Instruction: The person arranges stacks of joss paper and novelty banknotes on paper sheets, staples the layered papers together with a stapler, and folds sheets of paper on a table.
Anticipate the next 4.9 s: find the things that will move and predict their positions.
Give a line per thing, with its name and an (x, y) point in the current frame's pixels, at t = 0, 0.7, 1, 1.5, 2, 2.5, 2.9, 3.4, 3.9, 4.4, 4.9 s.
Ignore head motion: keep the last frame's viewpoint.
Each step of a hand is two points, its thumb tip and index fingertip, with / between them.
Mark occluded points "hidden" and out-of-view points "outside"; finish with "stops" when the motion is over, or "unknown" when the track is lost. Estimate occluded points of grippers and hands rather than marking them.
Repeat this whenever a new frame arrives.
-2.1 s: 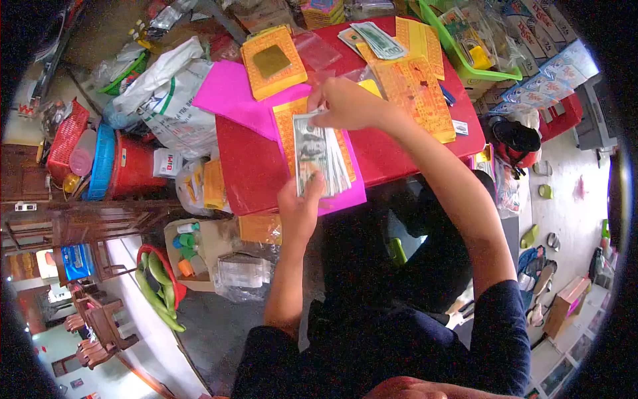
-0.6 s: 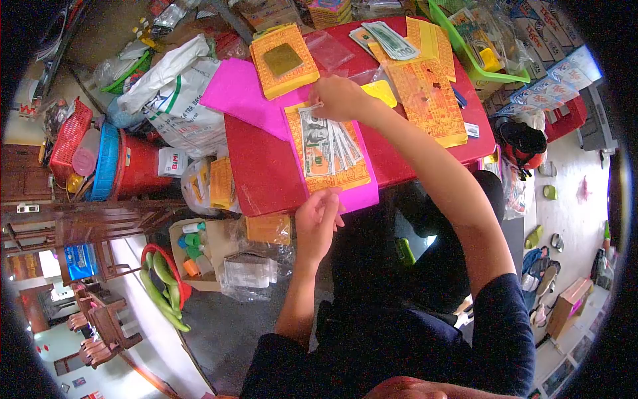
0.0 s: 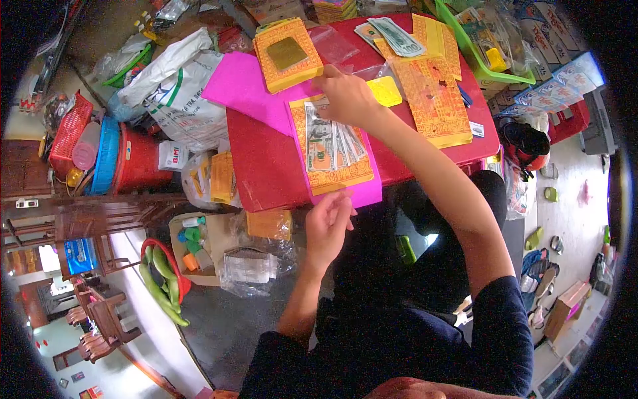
left hand: (348, 201)/(351, 194) (285, 236)/(294, 239) (257, 250)/(259, 249) (264, 237)/(269, 240) (215, 232)/(201, 234) (290, 48)/(263, 57) (297, 57)/(271, 57) (302, 55)/(277, 59) (299, 55)/(279, 62) (291, 58)/(272, 59) (301, 55)/(286, 56)
right hand: (322, 110)/(319, 86) (397, 78)/(394, 66) (514, 114)/(513, 109) (516, 153)/(515, 149) (482, 134)/(483, 129) (486, 137)/(485, 134) (489, 138)/(488, 135) stops

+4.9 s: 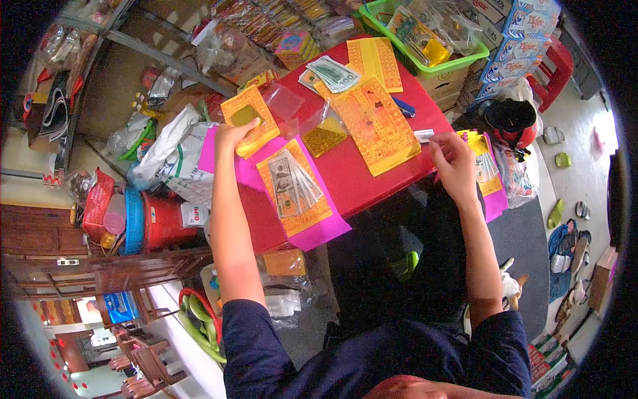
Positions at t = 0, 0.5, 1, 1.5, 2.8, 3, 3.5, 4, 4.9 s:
gold foil card: (245, 117) (245, 117) (245, 117) (249, 116) (241, 118) (243, 119) (303, 104) (311, 105) (311, 105)
left hand: (258, 121)/(249, 123) (257, 121)/(246, 125) (256, 123)/(241, 122) (258, 121)/(246, 118) (251, 121)/(235, 115) (248, 114)/(241, 110) (311, 110)/(293, 90) (241, 130)/(233, 138) (244, 119)/(242, 122)

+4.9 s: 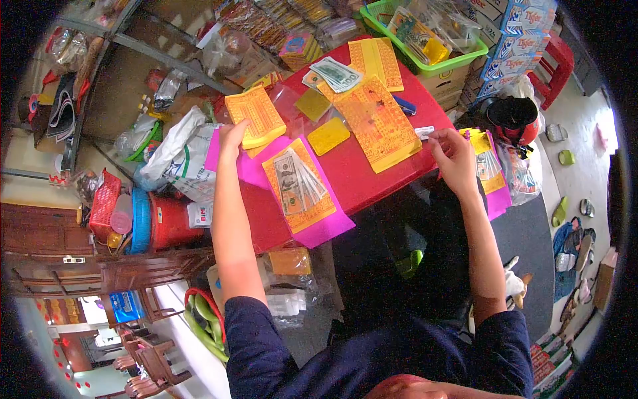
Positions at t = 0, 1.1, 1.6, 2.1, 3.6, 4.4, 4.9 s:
thick stack of orange joss paper: (255, 118) (217, 103) (268, 162) (285, 209) (332, 201) (336, 193) (338, 204)
left hand: (250, 120)/(247, 122) (209, 109)/(209, 103) (254, 188)/(260, 162) (281, 229)/(281, 208) (325, 226)/(309, 206) (311, 222)/(303, 209) (316, 236)/(318, 231)
right hand: (432, 141)/(432, 140) (432, 141)/(434, 139) (356, 233)/(351, 196) (348, 248)/(345, 244) (353, 208)/(348, 201) (355, 199)/(346, 194) (354, 208)/(346, 203)

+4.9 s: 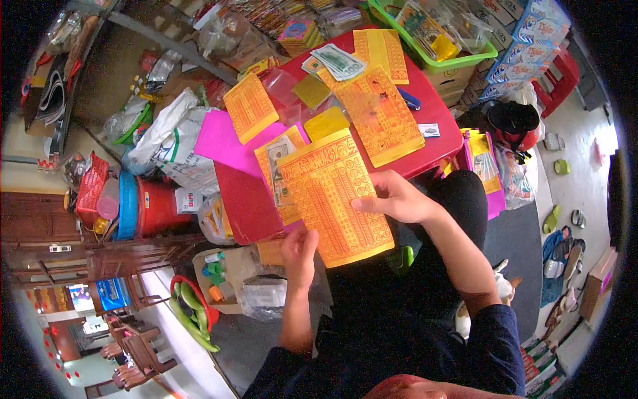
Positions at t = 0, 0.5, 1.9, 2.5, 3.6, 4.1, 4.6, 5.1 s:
thick stack of orange joss paper: (335, 199) (332, 205) (328, 212) (322, 214) (322, 215) (325, 210) (323, 209) (310, 212)
left hand: (309, 231)/(312, 224) (317, 232)/(323, 227) (306, 234)/(312, 227) (298, 225)/(309, 221) (301, 235)/(308, 223) (304, 232)/(311, 223) (299, 233)/(305, 218) (286, 238)/(291, 226)
right hand: (353, 205)/(345, 198) (350, 209)/(341, 200) (343, 216)/(336, 209) (337, 225)/(328, 210) (342, 216)/(332, 197) (344, 208)/(338, 199) (347, 202)/(342, 186) (350, 203)/(343, 182)

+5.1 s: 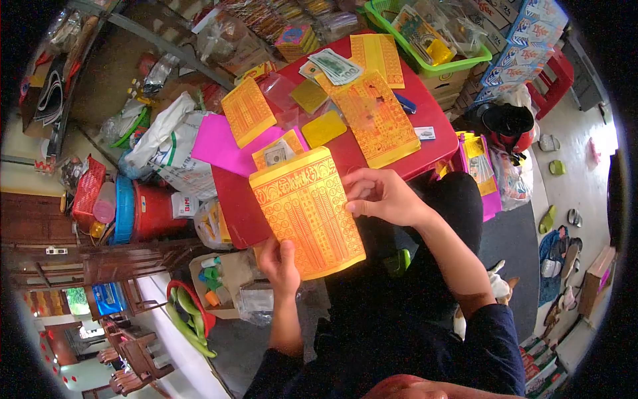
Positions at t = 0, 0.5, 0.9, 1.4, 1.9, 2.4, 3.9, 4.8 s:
thick stack of orange joss paper: (308, 214) (203, 108) (248, 110) (251, 108) (250, 114) stops
left hand: (285, 240)/(289, 229) (193, 131)/(185, 130) (260, 132)/(247, 124) (272, 117)/(259, 109) (260, 111)/(252, 112) stops
right hand: (348, 205)/(340, 184) (357, 184)/(354, 170) (358, 187)/(355, 176) stops

